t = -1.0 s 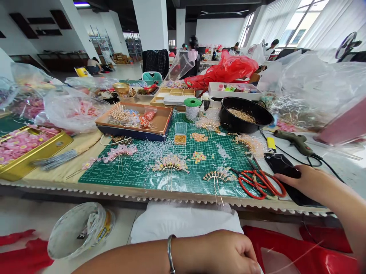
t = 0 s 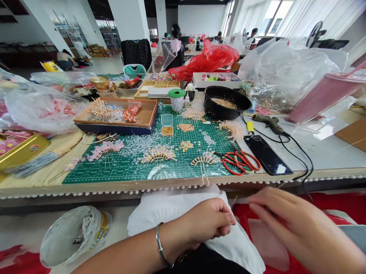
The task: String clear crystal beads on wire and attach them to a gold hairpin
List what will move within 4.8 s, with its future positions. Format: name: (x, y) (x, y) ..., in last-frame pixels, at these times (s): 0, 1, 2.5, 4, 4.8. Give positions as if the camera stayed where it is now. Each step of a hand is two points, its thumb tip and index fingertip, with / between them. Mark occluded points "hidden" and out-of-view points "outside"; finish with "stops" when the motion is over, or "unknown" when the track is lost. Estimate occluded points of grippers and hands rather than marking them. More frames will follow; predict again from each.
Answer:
red-handled pliers: (245, 157) (245, 157) (280, 234) (273, 217) hidden
thin beading wire: (235, 202) (268, 193) (243, 195) (234, 191) (212, 171)
left hand: (234, 223)/(232, 224) (230, 212)/(226, 216) (234, 199)/(225, 207) (230, 205)/(222, 211) (221, 179)/(219, 189)
right hand: (253, 204)/(244, 202) (254, 223)/(245, 220) (261, 236)/(250, 219) (250, 214)/(257, 215) (212, 185)/(207, 189)

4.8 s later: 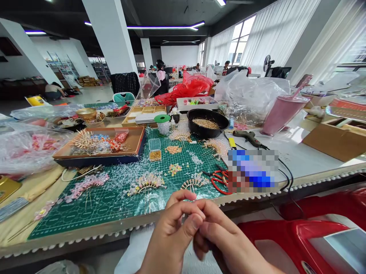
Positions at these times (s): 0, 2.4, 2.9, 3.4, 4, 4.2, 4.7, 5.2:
thin beading wire: (193, 202) hidden hidden hidden (205, 204) (203, 213) (198, 237) (195, 239)
left hand: (201, 212)/(202, 222) (176, 161)/(177, 167) (182, 164)/(180, 169) (180, 163)/(180, 169) (193, 192)/(192, 197) (193, 211)/(192, 213) (191, 225)/(187, 228) (193, 234)/(187, 232)

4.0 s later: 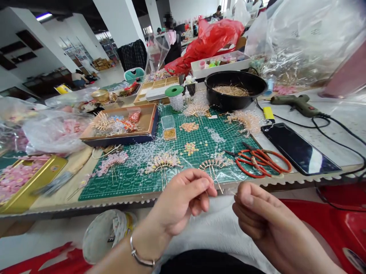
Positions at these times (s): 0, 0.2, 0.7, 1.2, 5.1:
thin beading wire: (230, 194) (226, 205) (220, 236) (216, 240) (224, 246)
left hand: (213, 180)/(212, 185) (213, 204)/(211, 204) (210, 225)/(205, 224) (213, 240)/(205, 231) (216, 244)/(213, 240)
right hand: (242, 192)/(248, 208) (229, 216)/(241, 235) (221, 248)/(223, 256) (224, 250)/(226, 257) (232, 246)/outside

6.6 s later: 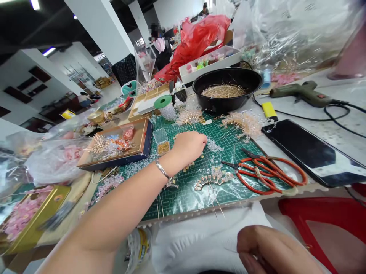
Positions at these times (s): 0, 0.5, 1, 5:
left hand: (202, 142)/(204, 148) (204, 144)/(206, 151) outside/(225, 261) outside

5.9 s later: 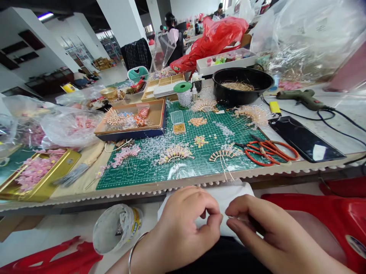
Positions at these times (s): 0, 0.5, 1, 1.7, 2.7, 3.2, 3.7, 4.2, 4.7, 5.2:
thin beading wire: (225, 217) (213, 207) (232, 221) (231, 198) (193, 185) (201, 186) (212, 191) (214, 181) (217, 193) (233, 209)
left hand: (211, 213)/(214, 222) (167, 205)/(168, 204) (231, 219)/(223, 226) (231, 202)/(222, 210) (184, 160)/(183, 167) (192, 184)/(192, 193) (210, 190)/(208, 202) (210, 182)/(206, 192) (218, 201)/(219, 205) (226, 217)/(225, 203)
right hand: (232, 217)/(233, 228) (252, 210)/(254, 218) (237, 215)/(241, 226) (231, 200)/(228, 196) (229, 222)/(221, 228) unknown

